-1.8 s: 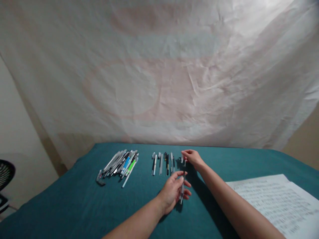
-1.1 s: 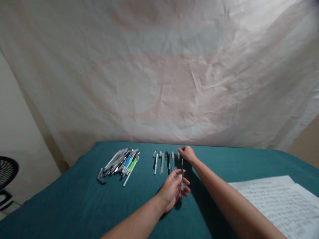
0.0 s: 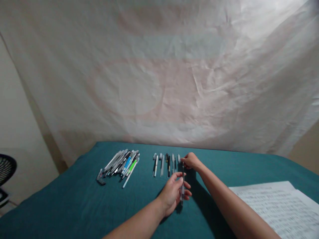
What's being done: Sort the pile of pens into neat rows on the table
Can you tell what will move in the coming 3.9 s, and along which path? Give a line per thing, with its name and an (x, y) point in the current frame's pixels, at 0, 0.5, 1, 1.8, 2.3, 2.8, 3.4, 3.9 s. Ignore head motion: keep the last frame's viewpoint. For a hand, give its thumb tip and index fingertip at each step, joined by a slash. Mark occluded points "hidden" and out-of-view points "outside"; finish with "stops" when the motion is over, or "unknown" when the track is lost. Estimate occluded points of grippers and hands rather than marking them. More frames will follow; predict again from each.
clear pen with grey grip: (183, 187) (183, 188) (183, 188) (182, 190) (181, 189) (180, 187) (181, 170) (179, 171)
left hand: (182, 178)/(185, 175) (182, 177)/(185, 176) (182, 178)/(185, 176) (181, 176)/(183, 175) (181, 177)/(182, 176) (179, 175)/(180, 175) (179, 174)/(188, 182) (183, 177)/(191, 188)
right hand: (181, 160)/(183, 164) (182, 160)/(183, 164) (182, 160)/(182, 164) (184, 153)/(183, 157) (180, 160)/(183, 164) (181, 167)/(183, 174) (185, 157)/(185, 161) (179, 162)/(183, 167)

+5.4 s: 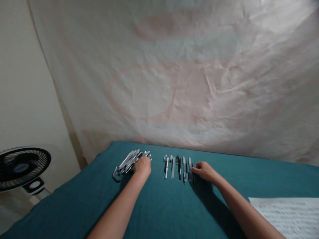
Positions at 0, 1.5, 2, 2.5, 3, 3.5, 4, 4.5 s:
white pen: hidden (179, 192) (192, 201) (193, 203) (192, 204) (192, 203) (196, 194) (196, 196)
clear pen cap with clip: hidden (185, 161) (199, 163) (197, 161) stops
left hand: (150, 165)/(148, 166) (186, 167)/(188, 173) (195, 180)/(196, 182) (197, 184)/(198, 186) (197, 183)/(197, 185) (197, 183)/(198, 185) (196, 174)/(197, 176) (198, 178)/(200, 181)
right hand: (191, 169)/(196, 173) (185, 161)/(188, 168) (198, 158)/(198, 157) (198, 161)/(198, 159) (197, 163)/(196, 161) (197, 162)/(197, 159) (199, 164)/(196, 170) (198, 173)/(198, 178)

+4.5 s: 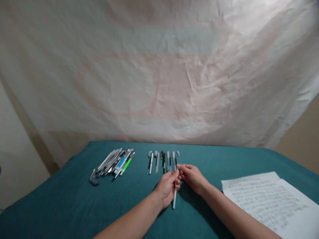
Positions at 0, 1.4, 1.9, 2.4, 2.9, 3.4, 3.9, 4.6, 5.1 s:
right hand: (179, 166)/(179, 171) (181, 166)/(178, 170) (181, 167)/(178, 170) (181, 166)/(177, 168) (181, 167)/(178, 170) (184, 162)/(181, 163) (180, 158)/(181, 158) (183, 158)/(182, 159) (177, 165)/(177, 169)

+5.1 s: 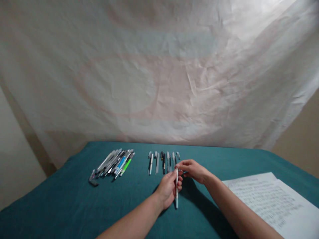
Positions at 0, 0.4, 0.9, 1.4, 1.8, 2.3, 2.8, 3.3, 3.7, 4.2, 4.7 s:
white pen: (177, 189) (178, 189) (178, 189) (178, 182) (179, 181) (184, 162) stops
left hand: (178, 170)/(182, 173) (179, 172)/(183, 176) (179, 171)/(183, 176) (175, 168)/(180, 168) (172, 167)/(175, 166) (168, 166)/(173, 168) (169, 166)/(174, 168) (141, 158)/(140, 156) (132, 157)/(124, 152) (131, 159)/(131, 155) (135, 159)/(133, 159)
right hand: (178, 165)/(178, 170) (185, 143)/(184, 147) (180, 152)/(182, 157) (180, 164)/(181, 167) (176, 177)/(178, 180) (183, 160)/(185, 165) (183, 160)/(185, 163) (189, 176)/(185, 173) (210, 180)/(203, 174) (232, 194)/(222, 186) (237, 187)/(228, 187)

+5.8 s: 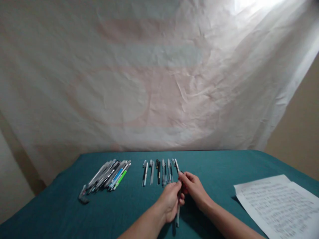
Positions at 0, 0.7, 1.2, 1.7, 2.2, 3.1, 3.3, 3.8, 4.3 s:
right hand: (182, 173)/(182, 182) (183, 175)/(184, 185) (182, 176)/(186, 186) (183, 176)/(186, 186) (184, 174)/(185, 184) (179, 158)/(181, 160) (180, 157)/(181, 160) (182, 163)/(181, 160) (183, 165)/(182, 165)

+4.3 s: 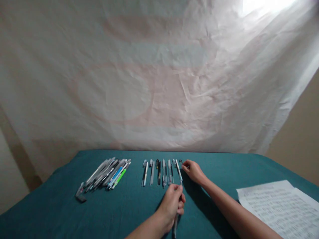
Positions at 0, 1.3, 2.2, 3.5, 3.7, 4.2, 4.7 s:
grey pen with dark grip: (178, 211) (180, 206) stops
right hand: (184, 167)/(183, 166) (181, 176)/(182, 181) (182, 174)/(181, 180) (186, 167)/(186, 166) (184, 167)/(184, 168) (183, 165)/(185, 168) (182, 176)/(181, 180)

